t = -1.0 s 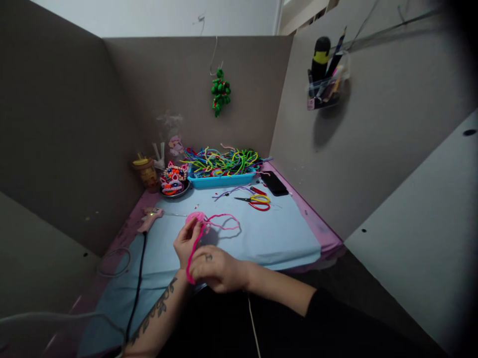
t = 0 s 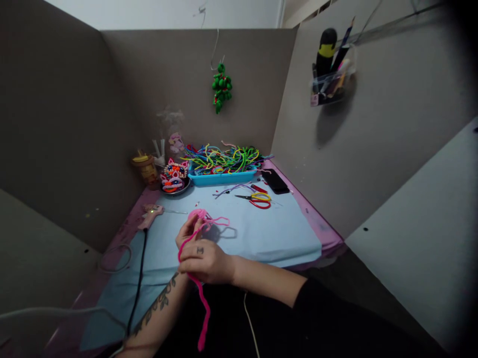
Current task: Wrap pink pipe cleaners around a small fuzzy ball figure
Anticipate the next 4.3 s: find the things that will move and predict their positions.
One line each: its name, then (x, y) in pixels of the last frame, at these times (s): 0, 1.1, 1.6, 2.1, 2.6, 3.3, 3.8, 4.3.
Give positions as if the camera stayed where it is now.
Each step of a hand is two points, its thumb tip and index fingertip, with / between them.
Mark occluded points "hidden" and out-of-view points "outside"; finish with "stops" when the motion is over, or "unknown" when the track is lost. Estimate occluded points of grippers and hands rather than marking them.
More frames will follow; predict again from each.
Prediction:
long pink pipe cleaner: (188, 272) (211, 286) (217, 283) (217, 278) (215, 278) (215, 277) (209, 275) (203, 287)
left hand: (200, 220)/(195, 215) (203, 220)/(198, 214) (206, 221)/(202, 217) stops
right hand: (183, 270)/(177, 273) (222, 223)/(218, 224) (214, 223)/(211, 222) (215, 219)/(212, 220) (215, 221)/(213, 223) (211, 240)/(202, 239) (195, 270)/(191, 273) (216, 220)/(212, 222)

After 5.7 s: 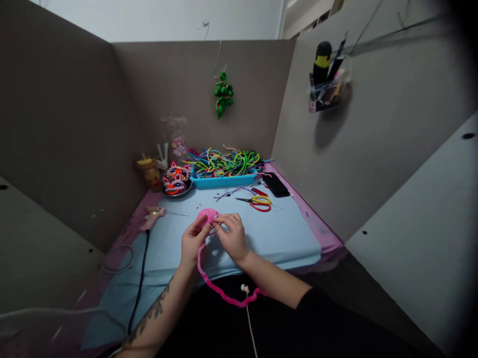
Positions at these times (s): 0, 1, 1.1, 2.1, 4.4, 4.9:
long pink pipe cleaner: (209, 283) (253, 242) (269, 224) (263, 223) hidden (258, 225)
right hand: (215, 223)/(212, 223) (226, 225)/(217, 225) (248, 208)/(240, 208) (216, 221)/(217, 223) unknown

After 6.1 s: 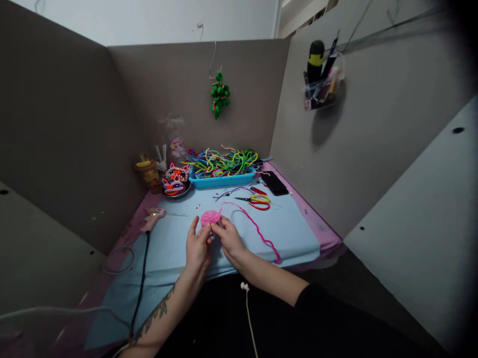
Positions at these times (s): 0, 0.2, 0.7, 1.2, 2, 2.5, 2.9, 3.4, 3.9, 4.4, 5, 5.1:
pink fuzzy ball figure: (211, 218) (209, 218) (207, 218) (209, 218) (214, 217) (218, 221) (222, 217) (218, 219) (216, 220) (215, 218) (215, 223) (215, 224)
long pink pipe cleaner: (255, 226) (255, 226) (256, 227) (261, 227) (272, 230) (266, 234) (286, 240) (283, 243) stops
left hand: (212, 224)/(199, 217) (211, 224)/(197, 217) (209, 222)/(196, 219) (210, 223)/(198, 219) (212, 225)/(201, 217) (216, 232)/(201, 217) (212, 226)/(203, 217) (219, 228)/(212, 214) (217, 228)/(215, 223) (219, 230)/(216, 224) (217, 229)/(209, 215) (216, 227)/(209, 214)
right hand: (211, 223)/(210, 222) (214, 223)/(218, 218) (218, 223)/(215, 218) (218, 225)/(217, 224) (221, 220)/(221, 223) (222, 228)/(227, 234) (228, 217)/(227, 220) (221, 222)/(222, 227) stops

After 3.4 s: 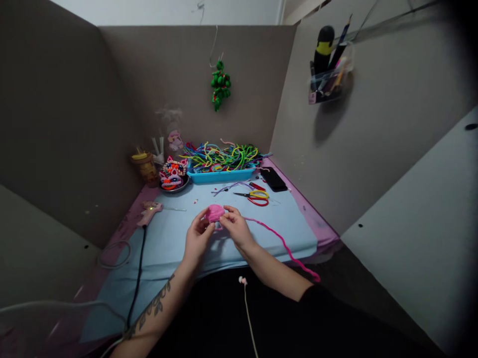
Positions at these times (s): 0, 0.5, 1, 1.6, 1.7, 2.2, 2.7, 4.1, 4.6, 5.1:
long pink pipe cleaner: (281, 239) (279, 238) (279, 238) (279, 238) (279, 238) (280, 238) (281, 239) (278, 235) (275, 232) (273, 231)
left hand: (217, 224)/(210, 210) (215, 223)/(212, 218) (217, 225)/(214, 219) (215, 224)/(207, 211) (214, 223)/(207, 209) (215, 223)/(207, 210) (213, 220)/(210, 212) (216, 224)/(213, 215) (213, 222)/(209, 209) (217, 224)/(200, 212)
right hand: (219, 218)/(220, 222) (218, 220)/(218, 223) (219, 217)/(219, 221) (220, 219)/(220, 222) (220, 219)/(221, 222) (221, 218)/(221, 221) (220, 219)/(219, 224) (216, 225)/(216, 225) stops

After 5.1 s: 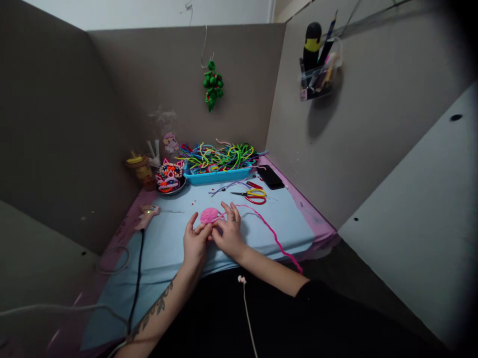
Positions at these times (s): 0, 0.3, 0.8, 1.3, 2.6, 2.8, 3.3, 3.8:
pink fuzzy ball figure: (210, 217) (209, 217) (210, 218) (210, 217) (211, 219) (210, 219) (213, 214) (210, 196)
long pink pipe cleaner: (270, 229) (269, 227) (269, 227) (270, 227) (278, 235) (278, 235) (279, 236) (269, 227)
left hand: (214, 225)/(198, 213) (215, 224)/(200, 215) (215, 224)/(199, 216) (214, 225)/(200, 214) (212, 223)/(205, 212) (212, 222)/(205, 213) (207, 221)/(199, 211) (209, 200)/(210, 203)
right hand: (214, 228)/(213, 227) (215, 227)/(213, 228) (215, 228)/(213, 230) (214, 228)/(213, 231) (215, 220)/(215, 223) (214, 222)/(214, 224) (220, 214)/(219, 217) (215, 199)/(214, 202)

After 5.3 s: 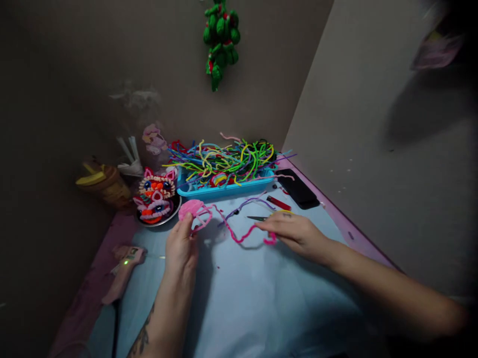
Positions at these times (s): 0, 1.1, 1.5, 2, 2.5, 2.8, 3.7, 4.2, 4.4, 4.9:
pink fuzzy ball figure: (194, 213) (212, 220) (210, 220) (202, 215) (209, 219) (214, 220) (207, 217) (203, 215) (199, 214) (203, 215)
long pink pipe cleaner: (240, 240) (224, 209) (222, 214) (233, 195) (230, 177) (234, 186) (219, 192) (203, 239) (207, 264) (207, 279)
left hand: (193, 212)/(192, 212) (208, 218)/(212, 218) (208, 218)/(210, 218) (204, 216)/(205, 219) (208, 219)/(208, 218) (211, 219)/(210, 217) unknown
right hand: (272, 233)/(253, 228) (227, 222)/(219, 226) (225, 223)/(220, 225) (225, 230)/(221, 232) (225, 228)/(222, 230) (225, 228)/(217, 227) (212, 240)/(205, 238) (219, 275)/(208, 289) (237, 327)/(243, 342) (209, 249)/(203, 248)

